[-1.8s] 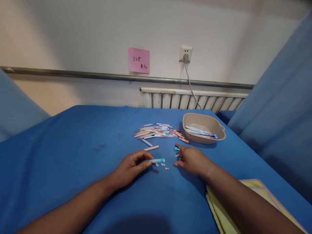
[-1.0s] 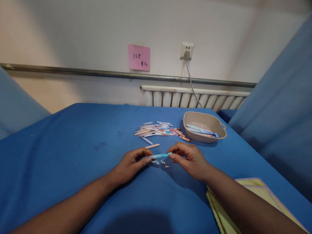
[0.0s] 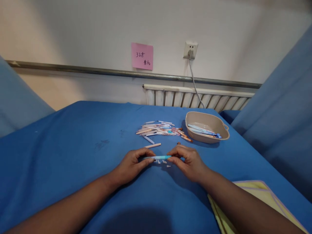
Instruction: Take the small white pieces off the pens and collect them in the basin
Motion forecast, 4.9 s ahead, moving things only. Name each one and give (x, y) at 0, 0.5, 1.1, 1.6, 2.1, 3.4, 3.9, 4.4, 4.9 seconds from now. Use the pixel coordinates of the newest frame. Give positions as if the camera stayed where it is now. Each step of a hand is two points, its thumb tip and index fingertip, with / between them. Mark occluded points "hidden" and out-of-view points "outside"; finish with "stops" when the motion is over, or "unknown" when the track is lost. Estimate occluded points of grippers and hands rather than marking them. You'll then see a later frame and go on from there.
light blue pen barrel: (160, 158) (161, 155) (161, 154) (160, 150) (159, 153) (164, 155) (163, 158) (159, 156) (160, 153)
teal pen cap: (169, 157) (170, 151) (174, 151) (197, 151) stops
right hand: (170, 159)/(168, 158) (177, 144)/(167, 150) (166, 155)/(164, 151) (176, 164)/(178, 161) (178, 156)/(176, 155) (177, 158)/(173, 154) (172, 158)/(172, 158) (184, 156)/(184, 159) (182, 155)/(176, 152)

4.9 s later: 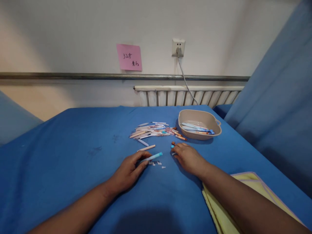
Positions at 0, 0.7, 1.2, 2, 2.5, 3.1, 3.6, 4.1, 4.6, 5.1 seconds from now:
light blue pen barrel: (154, 157) (150, 155) (154, 158) (156, 161) (153, 159) (154, 160) (155, 161) (157, 162) (158, 168) (161, 161)
teal pen cap: (189, 151) (189, 151) (189, 151) (189, 151) (189, 150) (180, 153) (170, 156) (169, 157) (168, 160) (171, 153)
small white pen piece: (174, 154) (161, 149) (164, 154) (166, 157) (163, 154) (164, 154) (165, 157) hidden hidden hidden
left hand: (150, 161)/(154, 159) (145, 160)/(150, 157) (148, 163)/(153, 161) (150, 167)/(155, 166) (149, 165)/(153, 163) (149, 165)/(154, 164) (150, 166)/(156, 165) (150, 167)/(156, 166) (156, 177)/(160, 173) (161, 167)/(161, 168)
right hand: (176, 156)/(171, 153) (164, 150)/(160, 150) (165, 154)/(166, 156) (164, 169)/(164, 157) (194, 153)/(194, 151) (188, 152)/(186, 151) (171, 158)/(169, 154) (170, 159)/(168, 156) (166, 163)/(164, 158) (161, 180)/(157, 161)

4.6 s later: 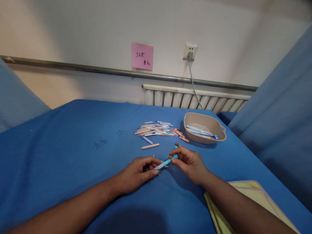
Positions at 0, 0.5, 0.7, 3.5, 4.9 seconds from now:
light blue pen barrel: (163, 164) (167, 159) (171, 153) hidden hidden
teal pen cap: (175, 157) (178, 151) (183, 145) hidden hidden
left hand: (161, 172)/(164, 170) (166, 164)/(166, 165) (170, 159)/(169, 160) (196, 128)/(197, 127) (142, 137)/(148, 133)
right hand: (171, 161)/(170, 156) (166, 176)/(162, 158) (169, 167)/(167, 158) (168, 153)/(166, 151) (168, 142)/(164, 138)

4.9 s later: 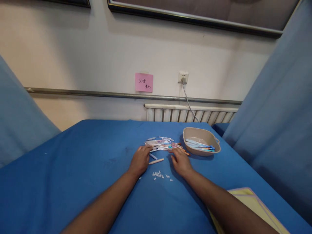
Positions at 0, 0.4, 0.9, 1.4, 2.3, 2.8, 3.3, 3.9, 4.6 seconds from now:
left hand: (150, 153)/(155, 149) (151, 158)/(155, 152) (151, 160)/(154, 157) (148, 152)/(149, 149) (146, 154)/(149, 153) (147, 154)/(150, 151) (161, 149)/(161, 150) (161, 150)/(161, 151) (161, 155)/(158, 156)
right hand: (172, 156)/(169, 152) (164, 154)/(162, 153) (169, 153)/(169, 155) (170, 156)/(170, 157) (170, 156)/(170, 159) (170, 156)/(170, 159) (169, 155)/(169, 157) (169, 155)/(169, 157) (169, 155)/(167, 159)

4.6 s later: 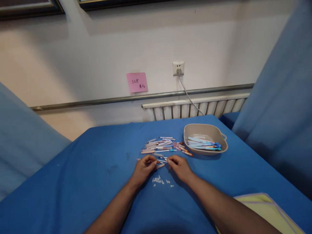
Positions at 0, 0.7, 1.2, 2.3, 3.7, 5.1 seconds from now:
peach pen barrel: (160, 166) (160, 166) (160, 166) (160, 166) (157, 162) (148, 159)
left hand: (158, 161)/(156, 162) (159, 163)/(158, 163) (159, 163)/(159, 163) (154, 161)/(154, 159) (154, 163)/(155, 162) (150, 157)/(149, 160)

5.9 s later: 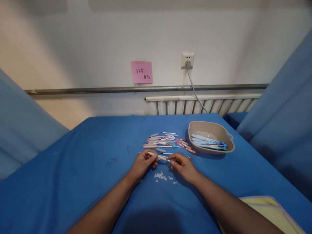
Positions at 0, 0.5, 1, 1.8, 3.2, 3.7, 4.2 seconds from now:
peach pen barrel: (157, 156) (171, 169) (169, 172) (155, 154) (150, 155) (158, 162) (156, 166)
thin white pen refill: (168, 161) (174, 167) (181, 174) (160, 145) (154, 147) (166, 156) (167, 163)
pink pen cap: hidden hidden hidden hidden (178, 147) (172, 155) (174, 162)
left hand: (158, 155)/(157, 157) (172, 171)/(170, 171) (171, 175)/(169, 174) (157, 159)/(157, 158) (152, 160)/(154, 159) (158, 166)/(160, 165) (157, 168)/(161, 167)
right hand: (170, 161)/(167, 161) (179, 153)/(171, 158) (185, 148)/(176, 154) (184, 150)/(185, 151) (179, 154)/(178, 152) (174, 157)/(174, 157) (173, 162)/(172, 162)

